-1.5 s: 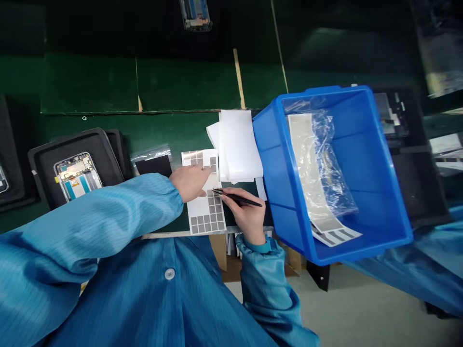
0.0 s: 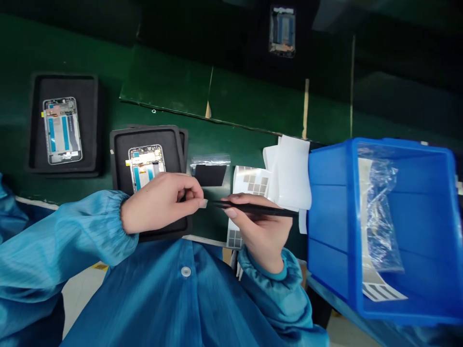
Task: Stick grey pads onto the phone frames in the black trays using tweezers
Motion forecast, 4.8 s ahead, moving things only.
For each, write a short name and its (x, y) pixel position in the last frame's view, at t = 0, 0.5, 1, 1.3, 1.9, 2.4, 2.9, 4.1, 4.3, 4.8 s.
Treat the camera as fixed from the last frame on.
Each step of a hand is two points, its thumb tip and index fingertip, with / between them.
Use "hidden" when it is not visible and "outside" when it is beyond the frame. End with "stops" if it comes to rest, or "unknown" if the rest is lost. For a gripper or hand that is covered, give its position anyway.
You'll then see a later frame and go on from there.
black tweezers: (255, 208) (209, 188) (169, 163) (168, 163) (169, 164) (172, 166) (211, 180) (276, 210) (285, 213) (275, 196)
small grey pad: (204, 203) (169, 191) (138, 168) (138, 168) (139, 168) hidden hidden hidden hidden hidden
black tray with phone frame: (148, 175) (148, 175) (148, 175) (148, 175) (148, 175) (148, 175) (146, 181) (60, 114) stops
left hand: (205, 201)/(199, 208) (143, 179)/(148, 174) (129, 182)/(132, 174) (130, 182)/(133, 173) (131, 182)/(133, 173) (137, 186)/(144, 169) (128, 179)/(121, 168) (166, 132)/(157, 116) (203, 169)/(203, 152) (214, 172)/(209, 170)
right hand: (223, 206)/(232, 201) (183, 187)/(189, 185) (148, 166)/(153, 164) (149, 166)/(152, 163) (149, 167)/(153, 165) (151, 167)/(155, 165) (186, 178)/(193, 173) (254, 203)/(254, 199) (260, 204)/(262, 200) (247, 189)/(250, 183)

